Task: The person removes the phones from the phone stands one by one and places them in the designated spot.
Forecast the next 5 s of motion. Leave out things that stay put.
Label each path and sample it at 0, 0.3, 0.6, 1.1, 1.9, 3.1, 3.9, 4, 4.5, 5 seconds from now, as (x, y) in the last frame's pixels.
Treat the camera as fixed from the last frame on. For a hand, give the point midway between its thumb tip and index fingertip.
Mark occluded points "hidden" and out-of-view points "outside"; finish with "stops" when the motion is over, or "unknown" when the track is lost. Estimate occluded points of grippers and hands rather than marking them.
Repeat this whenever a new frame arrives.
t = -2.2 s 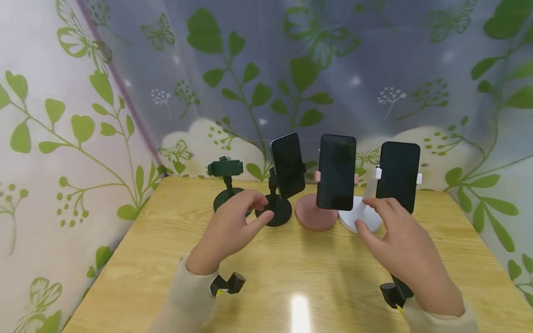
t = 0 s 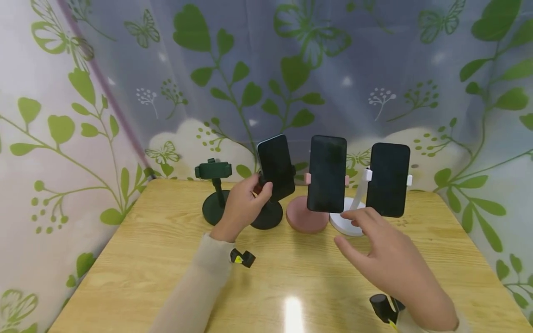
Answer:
smartphone with light blue edge: (276, 166) (274, 167) (264, 170) (262, 171) (282, 206) (306, 258) (303, 251) (302, 250) (305, 245) (306, 246)
black phone stand: (268, 205) (269, 206) (265, 207) (261, 211) (253, 256) (288, 296) (285, 293) stops
left hand: (269, 187) (267, 187) (256, 178) (256, 178) (266, 211) (282, 266) (275, 263) (273, 263) (277, 260) (278, 259)
right hand: (333, 224) (332, 225) (332, 226) (328, 227) (313, 238) (303, 271) (311, 263) (313, 263) (321, 260) (314, 257)

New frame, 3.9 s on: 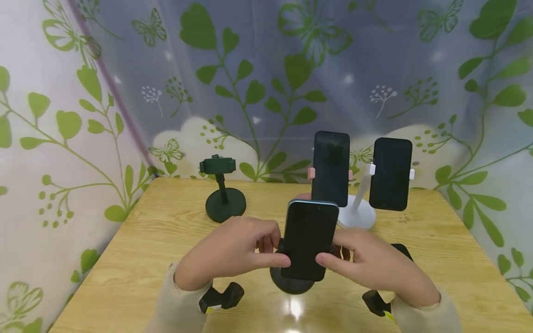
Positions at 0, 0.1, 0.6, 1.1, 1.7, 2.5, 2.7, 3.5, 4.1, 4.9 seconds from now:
smartphone with light blue edge: (309, 240) (309, 240) (311, 235) (312, 236) (312, 237) (312, 237) (311, 236) (312, 236) (313, 236) (308, 230)
left hand: (281, 254) (280, 254) (284, 251) (284, 250) (284, 250) (285, 249) (286, 249) (287, 249) (289, 250) (305, 251)
right hand: (316, 254) (319, 254) (327, 251) (320, 248) (329, 246) (320, 234) (326, 224) (335, 208) (336, 205) (293, 211)

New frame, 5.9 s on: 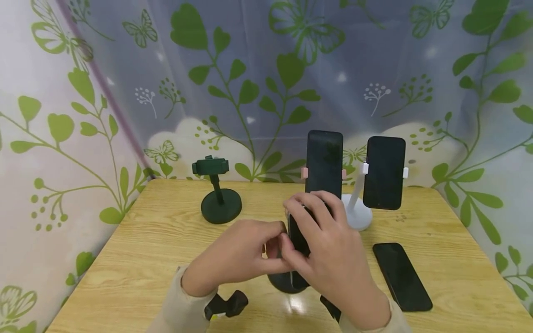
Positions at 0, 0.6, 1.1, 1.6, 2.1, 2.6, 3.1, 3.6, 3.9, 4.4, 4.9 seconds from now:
smartphone with light blue edge: (300, 237) (301, 238) (302, 226) (301, 226) (304, 237) (308, 244) stops
right hand: (286, 217) (281, 216) (279, 228) (280, 219) (288, 218) stops

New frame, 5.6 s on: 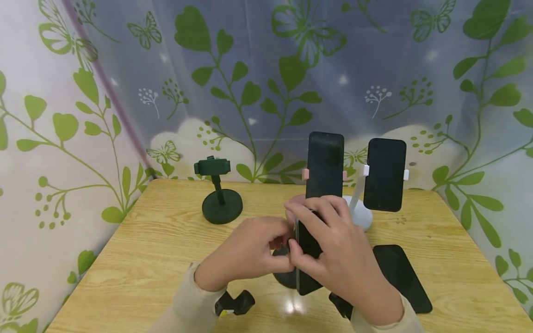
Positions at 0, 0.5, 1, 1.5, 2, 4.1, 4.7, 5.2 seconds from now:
smartphone with light blue edge: (309, 244) (309, 245) (308, 245) (310, 248) (308, 247) (455, 281) (441, 283) (439, 285)
black phone stand: (286, 277) (285, 276) (285, 277) (286, 277) (285, 277) (303, 256) stops
right hand: (289, 219) (289, 220) (287, 219) (287, 220) (288, 219) (453, 239) (404, 239) (399, 247)

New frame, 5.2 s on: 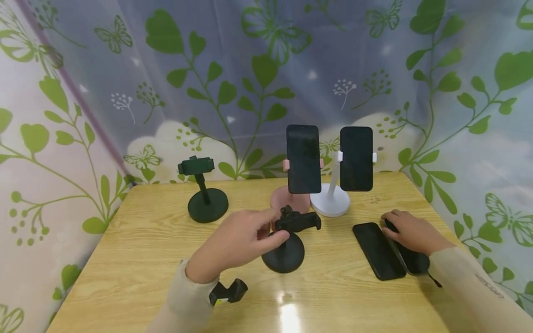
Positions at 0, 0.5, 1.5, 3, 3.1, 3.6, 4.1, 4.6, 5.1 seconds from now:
black phone stand: (288, 240) (286, 240) (286, 240) (282, 231) (279, 229) (248, 202) (245, 187) (242, 176) (242, 176)
left hand: (279, 231) (278, 231) (279, 232) (271, 220) (266, 217) (237, 187) (231, 171) (244, 178) (266, 193)
right hand: (375, 224) (381, 222) (383, 220) (326, 202) (327, 200) (328, 198) (324, 198) (330, 187) (327, 186)

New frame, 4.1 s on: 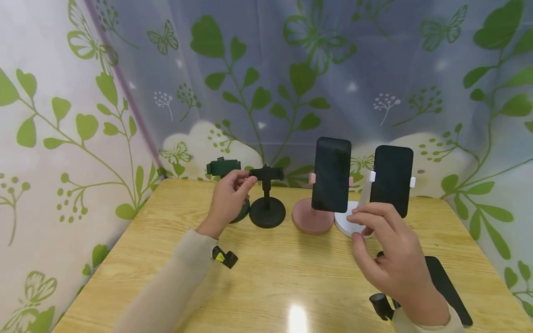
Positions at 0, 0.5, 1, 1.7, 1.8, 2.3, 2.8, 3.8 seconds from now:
black phone stand: (267, 196) (263, 186) stops
black smartphone: (331, 175) (331, 175) (331, 175) (331, 175) (331, 175) (330, 174) (325, 179) (320, 188)
pink phone stand: (311, 215) (311, 215) (311, 215) (311, 215) (311, 215) (308, 212) (308, 219) (315, 234)
left hand: (255, 178) (267, 187) (288, 206) (283, 209) (285, 211) (291, 222) (294, 227) (283, 212)
right hand: (349, 222) (358, 210) (354, 207) (351, 205) (351, 202) (344, 187) (339, 185) (331, 196)

